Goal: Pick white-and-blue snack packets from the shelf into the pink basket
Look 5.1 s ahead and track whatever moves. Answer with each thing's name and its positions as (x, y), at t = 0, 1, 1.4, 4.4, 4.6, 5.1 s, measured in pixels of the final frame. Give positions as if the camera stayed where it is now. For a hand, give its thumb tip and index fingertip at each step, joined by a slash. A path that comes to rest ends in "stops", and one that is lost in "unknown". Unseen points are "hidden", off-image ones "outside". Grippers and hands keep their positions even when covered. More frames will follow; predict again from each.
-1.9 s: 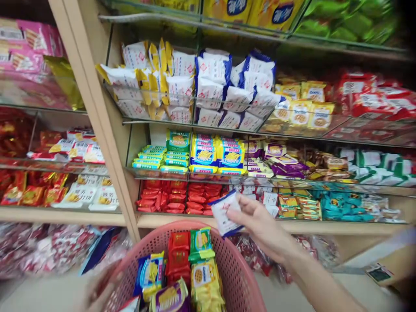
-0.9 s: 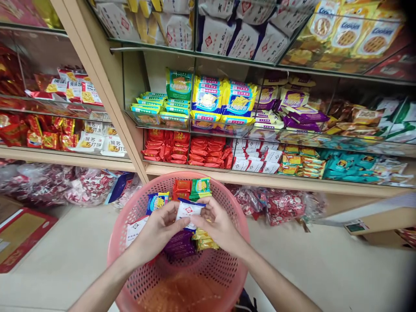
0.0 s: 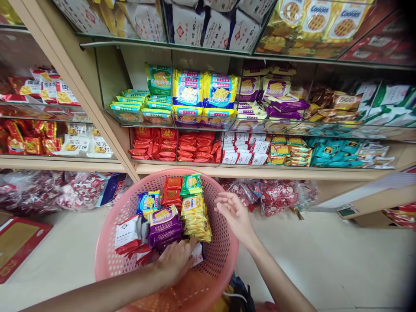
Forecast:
white-and-blue snack packet: (196, 254) (192, 266) (191, 265) hidden hidden hidden
left hand: (192, 259)/(199, 243) (189, 268)/(192, 256) (190, 273)/(194, 260) outside unknown
right hand: (218, 203)/(219, 196) (215, 215)/(213, 211) (214, 217)/(212, 214) unknown

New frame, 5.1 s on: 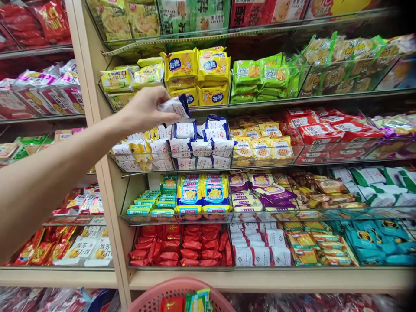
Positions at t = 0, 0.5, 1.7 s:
white-and-blue snack packet: (174, 107) outside hidden
left hand: (182, 118)/(172, 112) outside outside

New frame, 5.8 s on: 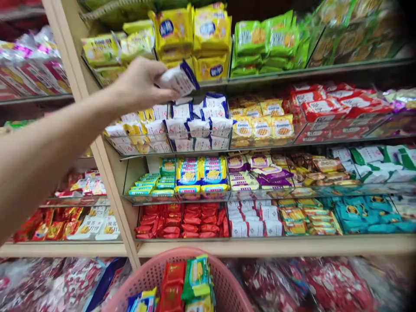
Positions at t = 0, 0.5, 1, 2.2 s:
white-and-blue snack packet: (178, 80) (197, 293) outside outside
left hand: (179, 98)/(172, 95) (193, 305)/(196, 299) outside outside

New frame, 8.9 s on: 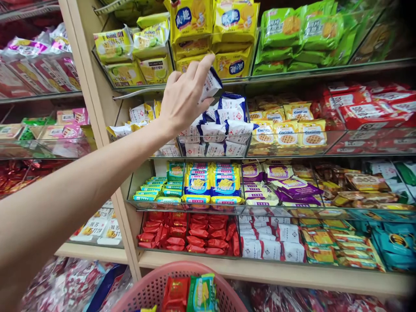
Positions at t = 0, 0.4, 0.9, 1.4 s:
white-and-blue snack packet: (209, 86) (225, 242) outside outside
left hand: (210, 102)/(218, 56) (212, 256)/(238, 246) outside outside

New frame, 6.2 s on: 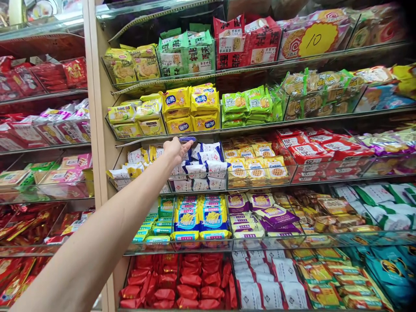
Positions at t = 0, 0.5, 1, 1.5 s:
white-and-blue snack packet: (187, 140) (172, 147) (166, 307) outside
left hand: (177, 138)/(177, 136) (156, 151)/(157, 148) (140, 302)/outside outside

